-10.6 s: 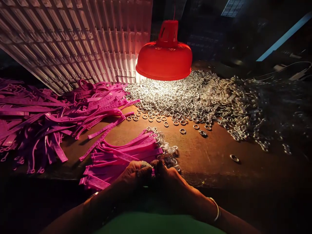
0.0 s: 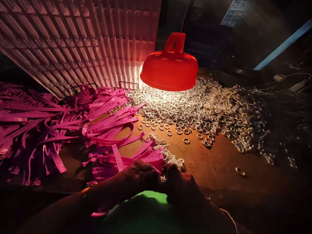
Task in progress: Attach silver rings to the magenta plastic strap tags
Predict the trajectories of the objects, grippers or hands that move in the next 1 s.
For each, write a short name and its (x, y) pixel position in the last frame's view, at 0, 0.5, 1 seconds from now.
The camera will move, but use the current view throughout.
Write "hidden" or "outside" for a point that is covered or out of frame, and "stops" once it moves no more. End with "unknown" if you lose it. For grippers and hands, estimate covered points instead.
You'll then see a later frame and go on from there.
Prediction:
magenta plastic strap tag: (160, 175) (155, 169) (157, 176)

